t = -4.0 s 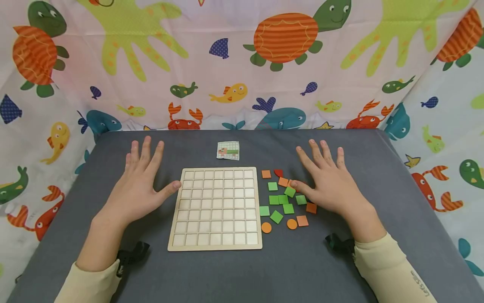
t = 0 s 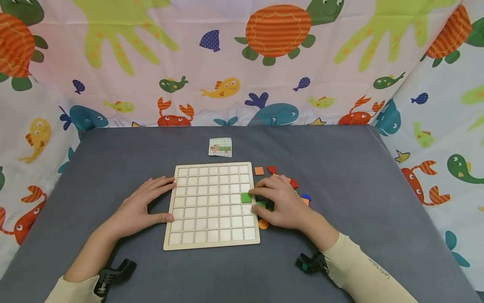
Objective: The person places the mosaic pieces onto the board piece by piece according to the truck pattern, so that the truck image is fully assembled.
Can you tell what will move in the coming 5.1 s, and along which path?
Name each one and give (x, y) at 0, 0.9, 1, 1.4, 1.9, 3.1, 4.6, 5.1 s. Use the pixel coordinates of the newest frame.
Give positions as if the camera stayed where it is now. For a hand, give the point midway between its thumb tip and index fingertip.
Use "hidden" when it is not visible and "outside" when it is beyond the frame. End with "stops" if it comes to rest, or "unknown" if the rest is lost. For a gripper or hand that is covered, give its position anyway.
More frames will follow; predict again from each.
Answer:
light green square tile: (260, 205) (260, 205) (260, 205) (261, 206) (263, 202) (252, 202) (247, 208) (248, 208)
right hand: (252, 201) (259, 204) (260, 205) (261, 207) (263, 202) (253, 203) (248, 209) (252, 202)

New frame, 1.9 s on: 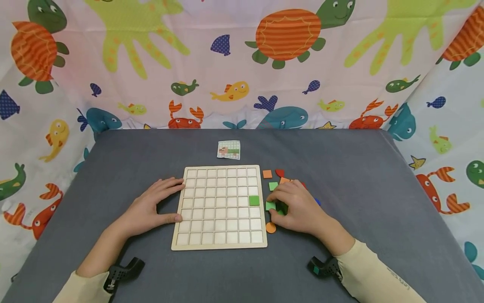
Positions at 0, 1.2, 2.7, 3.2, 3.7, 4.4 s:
light green square tile: (271, 205) (259, 205) (254, 211) stops
right hand: (271, 206) (261, 206) (255, 212) (260, 205) (265, 197) (271, 190)

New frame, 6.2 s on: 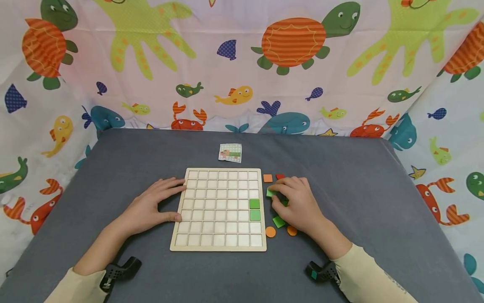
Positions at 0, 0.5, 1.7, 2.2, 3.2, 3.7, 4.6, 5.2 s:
light green square tile: (271, 193) (261, 198) (246, 203) stops
right hand: (272, 193) (263, 198) (247, 203) (246, 204) (266, 205) (281, 211) (280, 223) (281, 222)

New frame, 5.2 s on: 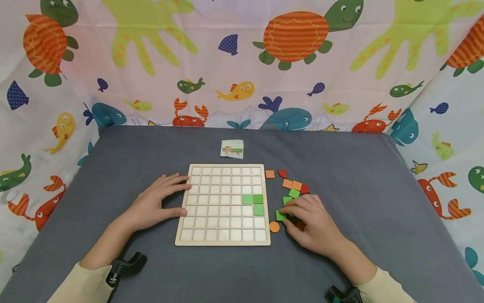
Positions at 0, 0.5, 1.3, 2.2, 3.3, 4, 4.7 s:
green square tile: (281, 215) (279, 212) (265, 209) (247, 210) stops
right hand: (283, 217) (281, 214) (268, 211) (249, 212) (256, 212) (284, 205) (296, 210)

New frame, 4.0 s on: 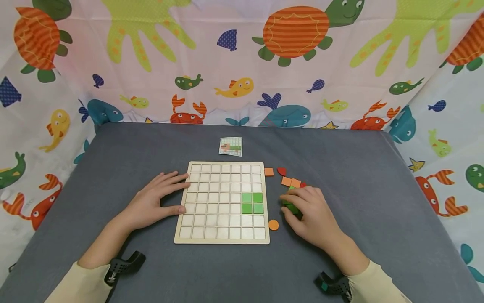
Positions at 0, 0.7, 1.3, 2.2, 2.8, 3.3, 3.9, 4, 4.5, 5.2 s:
green square tile: (292, 209) (292, 209) (291, 207) (285, 203) (274, 200) (267, 197) (257, 195) (253, 195) (244, 192) (235, 196)
right hand: (283, 203) (295, 208) (294, 209) (287, 203) (276, 201) (270, 199) (258, 197) (256, 196) (246, 195) (238, 198)

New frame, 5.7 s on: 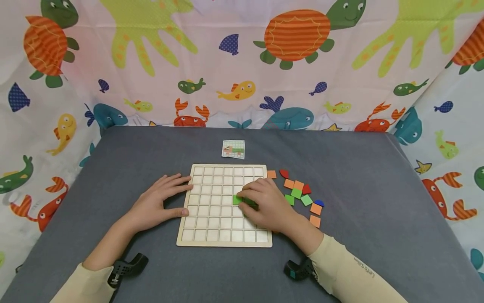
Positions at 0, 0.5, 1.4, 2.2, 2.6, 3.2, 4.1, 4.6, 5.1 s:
green square tile: (290, 199) hidden hidden (288, 203) (285, 203) (285, 204) (275, 202) (260, 206) (243, 208)
right hand: (240, 201) (248, 200) (273, 198) (286, 204) (285, 203) (284, 204) (275, 202) (260, 206) (243, 208)

